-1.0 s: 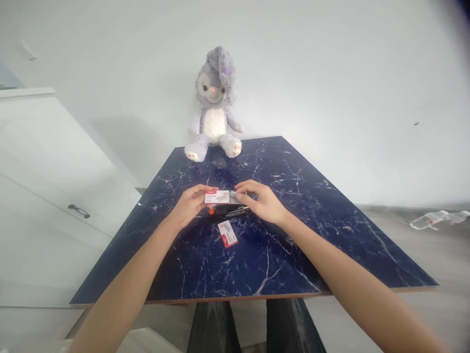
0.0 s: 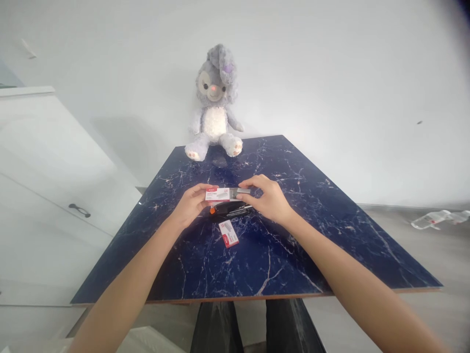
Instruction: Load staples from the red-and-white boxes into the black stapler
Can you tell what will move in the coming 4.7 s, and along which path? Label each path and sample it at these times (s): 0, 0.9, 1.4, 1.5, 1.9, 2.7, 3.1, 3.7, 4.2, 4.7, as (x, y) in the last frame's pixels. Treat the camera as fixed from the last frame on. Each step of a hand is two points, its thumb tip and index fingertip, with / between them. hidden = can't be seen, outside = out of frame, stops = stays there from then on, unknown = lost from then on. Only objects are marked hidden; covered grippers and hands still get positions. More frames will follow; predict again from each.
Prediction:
red-and-white staple box: (218, 194) (219, 189) (223, 193) (223, 193) (227, 198) (229, 205) (229, 211) (252, 244) (263, 243) (263, 243)
silver strip of staples: (243, 191) (255, 179) hidden hidden hidden hidden hidden hidden (266, 188) (250, 202)
left hand: (212, 191)/(213, 190) (211, 190)/(210, 188) (214, 196)/(215, 191) (214, 196)/(214, 191) (217, 200)/(218, 193) (218, 211)/(222, 189) (223, 223)/(228, 192) (253, 258)/(261, 237) (246, 236)/(258, 231) (228, 212)/(231, 200)
right hand: (240, 196)/(240, 188) (255, 181)/(259, 181) (245, 184)/(244, 191) (246, 182)/(244, 192) (242, 186)/(238, 194) (239, 190)/(245, 206) (240, 191)/(244, 201) (262, 183)/(262, 180) (260, 191)/(260, 186) (252, 202)/(247, 200)

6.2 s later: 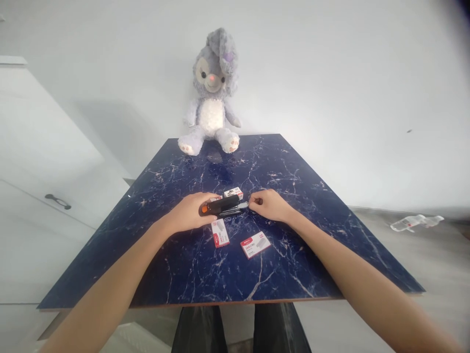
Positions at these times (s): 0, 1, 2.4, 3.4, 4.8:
black stapler with orange button: (220, 207) (220, 208) (242, 210) (242, 214) (242, 215)
red-and-white staple box: (220, 232) (220, 232) (220, 232) (239, 264) (230, 221)
red-and-white staple box: hidden hidden (226, 226) (233, 236) (233, 236)
left hand: (214, 217)/(220, 198) (214, 217)/(221, 197) (223, 239)/(233, 209) (236, 281)/(248, 258) (232, 236)/(228, 219)
right hand: (252, 204)/(255, 210) (242, 206)/(254, 212) (248, 194)/(246, 176) (248, 195)/(241, 183) (249, 191)/(243, 201)

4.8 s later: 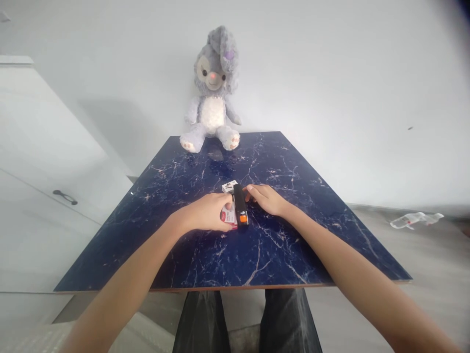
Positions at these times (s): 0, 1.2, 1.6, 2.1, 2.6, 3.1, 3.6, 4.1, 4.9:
black stapler with orange button: (240, 206) (242, 205) (241, 204) (242, 205) (241, 205) (241, 204) (255, 204) (305, 169) (306, 166)
red-and-white staple box: (229, 215) (231, 216) (230, 215) (232, 215) (229, 214) (230, 209) (242, 210) (296, 175) (295, 169)
red-and-white staple box: (231, 227) (231, 227) (232, 228) (233, 228) (230, 227) (231, 221) (244, 222) (298, 185) (296, 176)
small white box with black print: (229, 186) (228, 198) (227, 198) (228, 198) (229, 197) (230, 193) (241, 193) (291, 166) (290, 161)
left hand: (232, 228)/(228, 212) (224, 190)/(229, 187) (223, 222)/(228, 187) (227, 217)/(228, 185) (220, 220)/(225, 184) (226, 226)/(232, 187) (239, 228)/(240, 182) (295, 190)/(288, 157) (297, 181)/(293, 158)
right hand: (248, 186)/(242, 196) (245, 191)/(248, 203) (253, 213)/(253, 215) (253, 217)/(250, 211) (250, 210)/(245, 187) (250, 215)/(240, 185) (257, 230)/(253, 206) (305, 185)/(307, 171) (301, 179)/(308, 165)

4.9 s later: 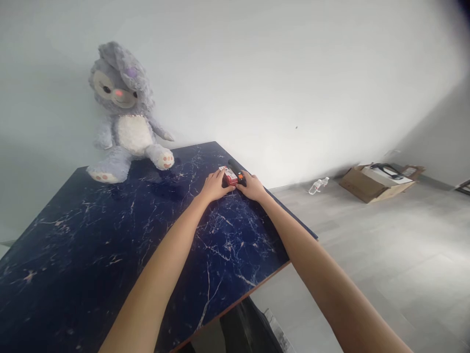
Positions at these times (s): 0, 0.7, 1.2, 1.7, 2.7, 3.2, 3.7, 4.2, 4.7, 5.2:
black stapler with orange button: (237, 173) (236, 175) (236, 175) (236, 175) (230, 173) (143, 203) (81, 223) (80, 226) (88, 234) (92, 236)
red-and-white staple box: (230, 177) (229, 180) (229, 180) (229, 180) (226, 180) (139, 215) (72, 247) (68, 246) (61, 244) (52, 245)
red-and-white staple box: (232, 184) (232, 187) (232, 187) (232, 187) hidden hidden (70, 259) hidden hidden hidden
small white box with black print: (225, 171) (223, 172) (223, 172) (223, 172) (220, 175) (132, 209) (78, 227) (79, 225) stops
left hand: (234, 188)/(226, 168) (216, 179)/(209, 168) (130, 215)/(126, 203) (137, 215)/(141, 216) (92, 230)/(98, 222) (76, 233)/(80, 225) (49, 238)/(56, 231) (63, 238)/(58, 231) (63, 247)/(47, 228) (60, 253)/(56, 232)
right hand: (237, 185)/(240, 171) (252, 180)/(252, 170) (175, 213)/(172, 198) (180, 203)/(181, 205) (223, 185)/(232, 167) (140, 226)/(150, 196) (51, 275)/(89, 219) (83, 239)/(93, 221) (106, 229)/(96, 212) (132, 212)/(124, 201)

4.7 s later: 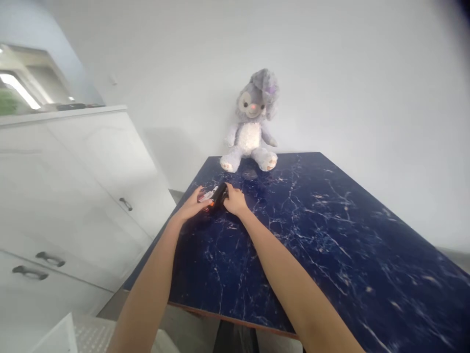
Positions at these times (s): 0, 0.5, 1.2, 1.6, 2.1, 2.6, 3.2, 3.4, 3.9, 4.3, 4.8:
red-and-white staple box: (206, 198) (204, 197) (203, 194) (197, 188) (233, 190) (258, 209) (256, 208) (257, 208) (261, 206) (265, 207) (261, 204)
left hand: (209, 200)/(202, 186) (208, 203)/(205, 190) (203, 199)/(201, 194) (198, 193)/(195, 183) (227, 192)/(229, 184) (255, 211)/(255, 205) (252, 209)/(252, 203) (254, 209)/(254, 204) (250, 205)/(256, 201) (258, 208)/(261, 202) (255, 204)/(258, 200)
right hand: (226, 199)/(223, 185) (242, 194)/(237, 184) (237, 197)/(231, 194) (239, 190)/(235, 187) (254, 202)/(252, 201) (271, 203)/(268, 204) (277, 202)/(273, 200) (276, 203)/(274, 201) (279, 198)/(278, 197) (272, 204)/(267, 199) (270, 208)/(266, 200)

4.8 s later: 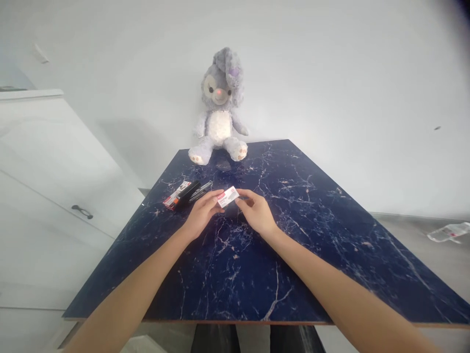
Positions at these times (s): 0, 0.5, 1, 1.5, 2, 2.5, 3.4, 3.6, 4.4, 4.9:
red-and-white staple box: (228, 197) (156, 190) (169, 193) (174, 193) (171, 194) (173, 197) (181, 195) (137, 180) (188, 231) (188, 231)
left hand: (220, 198)/(225, 193) (157, 188)/(158, 186) (179, 197)/(178, 187) (185, 205)/(184, 187) (179, 195)/(179, 188) (172, 203)/(175, 196) (179, 196)/(182, 188) (150, 184)/(147, 179) (165, 201)/(169, 196) (164, 202)/(164, 199)
right hand: (237, 200)/(234, 192) (230, 214)/(225, 206) (219, 198)/(218, 182) (206, 202)/(201, 182) (208, 199)/(203, 180) (229, 214)/(220, 204) (221, 216)/(215, 205) (221, 218)/(214, 209) (220, 220)/(212, 213) (217, 224)/(211, 222)

